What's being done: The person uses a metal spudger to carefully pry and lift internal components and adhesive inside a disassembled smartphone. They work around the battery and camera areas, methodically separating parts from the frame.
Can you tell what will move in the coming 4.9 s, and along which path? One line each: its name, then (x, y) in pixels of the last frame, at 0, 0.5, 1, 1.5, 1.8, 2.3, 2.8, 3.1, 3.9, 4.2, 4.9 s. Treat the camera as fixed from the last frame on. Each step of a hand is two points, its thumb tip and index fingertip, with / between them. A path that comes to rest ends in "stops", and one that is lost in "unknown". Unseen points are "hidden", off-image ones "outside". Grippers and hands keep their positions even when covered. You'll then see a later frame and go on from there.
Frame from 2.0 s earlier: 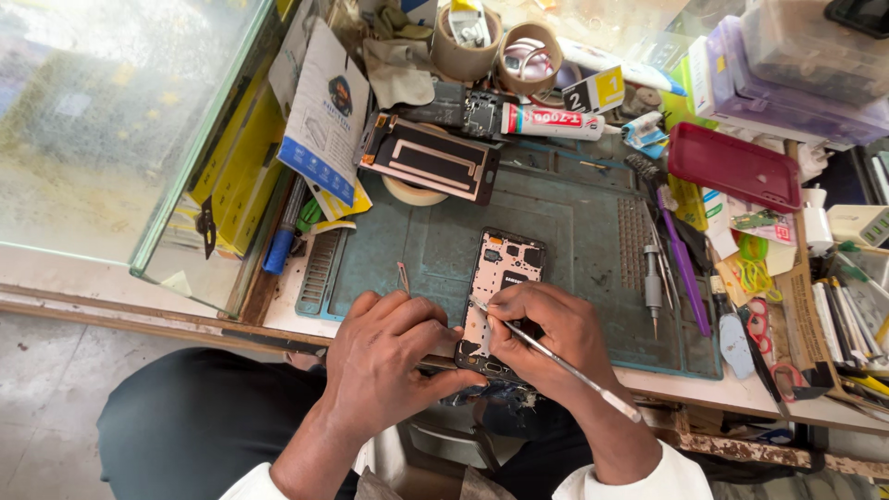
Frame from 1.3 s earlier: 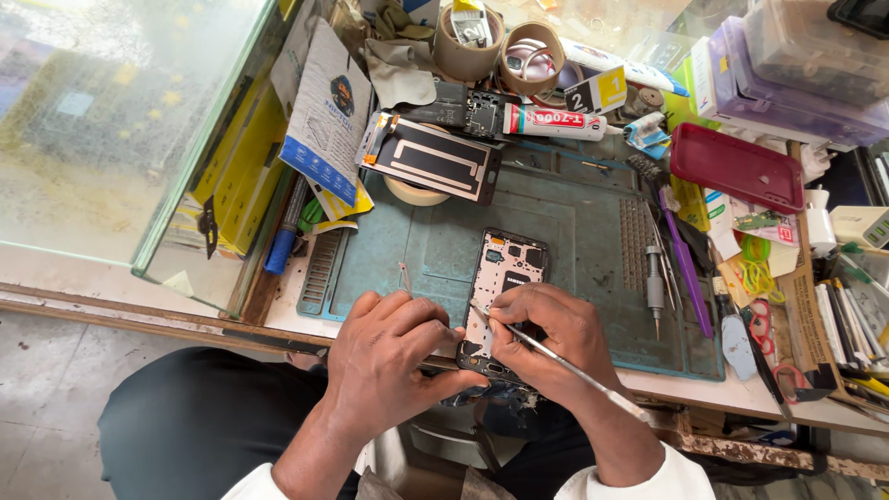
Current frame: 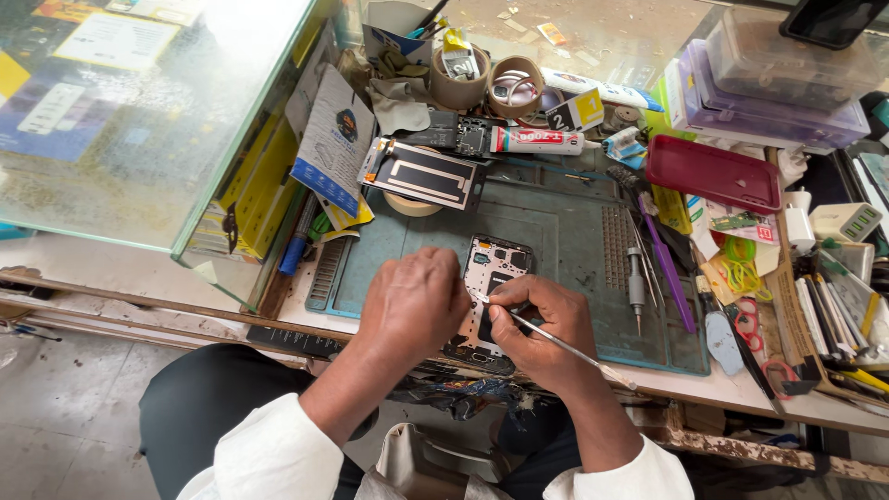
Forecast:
thin metal spudger: (553, 339) (553, 342) (553, 342) (547, 336) (641, 371) (582, 327) (547, 325) (542, 325) (538, 335) (537, 333) (528, 342)
left hand: (458, 283)/(443, 281) (450, 268)/(437, 268) (436, 237)/(425, 241) (439, 251)/(419, 265) (510, 278)/(512, 266) (455, 279)/(454, 264) (454, 339)/(439, 319) stops
right hand: (494, 311)/(497, 304) (492, 314)/(493, 306) (492, 314)/(492, 308) (492, 306)/(492, 299) (642, 304)/(626, 279) (531, 286)/(532, 276) (487, 306)/(489, 293) (482, 306)/(486, 296) (479, 308)/(487, 301) stops

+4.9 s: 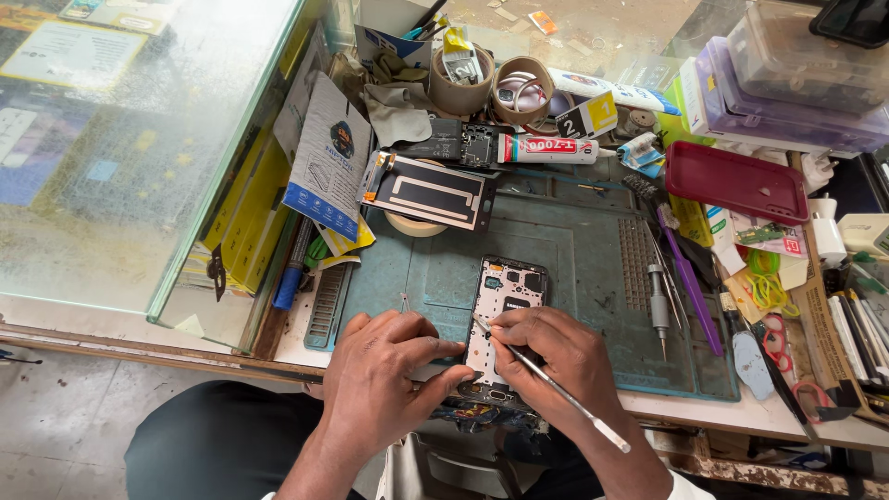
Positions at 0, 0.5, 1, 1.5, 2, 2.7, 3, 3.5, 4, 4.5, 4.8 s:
thin metal spudger: (550, 382) (546, 377) (552, 376) (540, 377) (554, 376) (553, 374) (569, 363) (568, 358) (566, 354) (597, 358) (592, 369)
left hand: (469, 377)/(454, 351) (467, 381)/(455, 354) (468, 379)/(453, 354) (469, 378)/(455, 353) (469, 379)/(451, 357) (476, 383)/(455, 360) outside (518, 418)/(467, 433) (489, 321)/(477, 297) (471, 313)/(468, 300) (480, 305)/(466, 302)
right hand: (493, 347)/(501, 340) (494, 343)/(500, 333) (493, 347)/(500, 335) (493, 343)/(496, 329) (496, 347)/(501, 333) (499, 343)/(505, 331) (510, 335)/(514, 323) (509, 334)/(511, 315) (510, 324)/(509, 311) (541, 315)/(541, 309) (535, 320)/(537, 310)

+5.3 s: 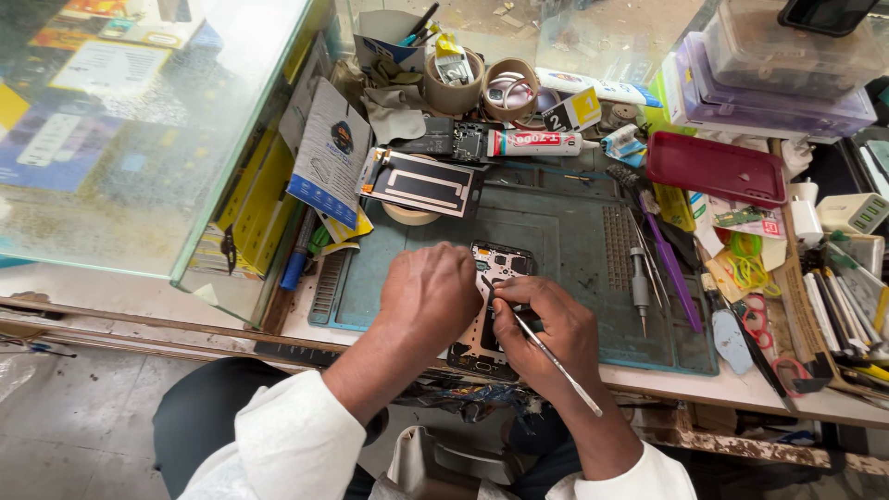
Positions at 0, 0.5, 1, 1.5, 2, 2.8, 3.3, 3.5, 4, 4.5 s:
thin metal spudger: (540, 346) (542, 339) (553, 360) (553, 339) (545, 328) (528, 338) (535, 334) (533, 334) (534, 329) (532, 336)
left hand: (467, 278)/(458, 277) (447, 250)/(432, 247) (593, 278)/(580, 253) (476, 369)/(449, 316) (470, 387)/(445, 334) (471, 387)/(442, 340) stops
right hand: (497, 302)/(503, 291) (493, 298)/(498, 288) (495, 325)/(498, 306) (488, 309)/(495, 290) (485, 307)/(488, 300) stops

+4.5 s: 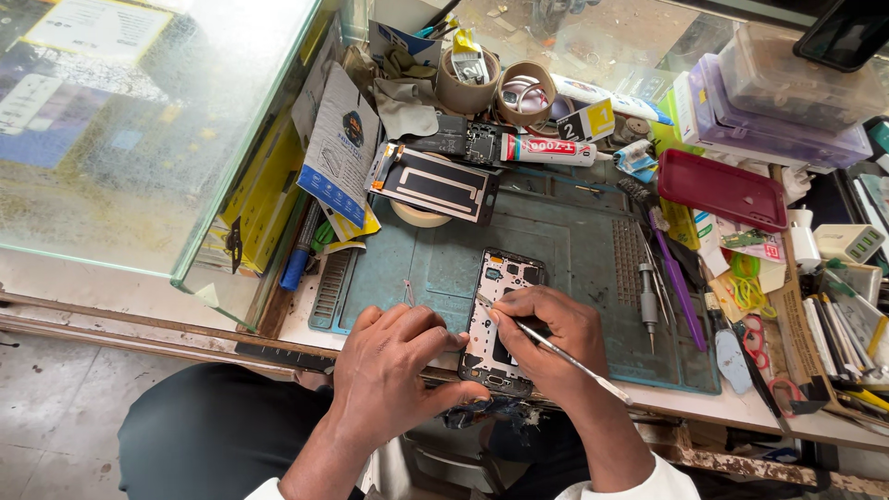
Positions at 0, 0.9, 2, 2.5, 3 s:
left hand: (487, 401)/(455, 347) (489, 400)/(455, 348) (487, 400)/(454, 349) (488, 402)/(454, 350) (499, 351)/(459, 331)

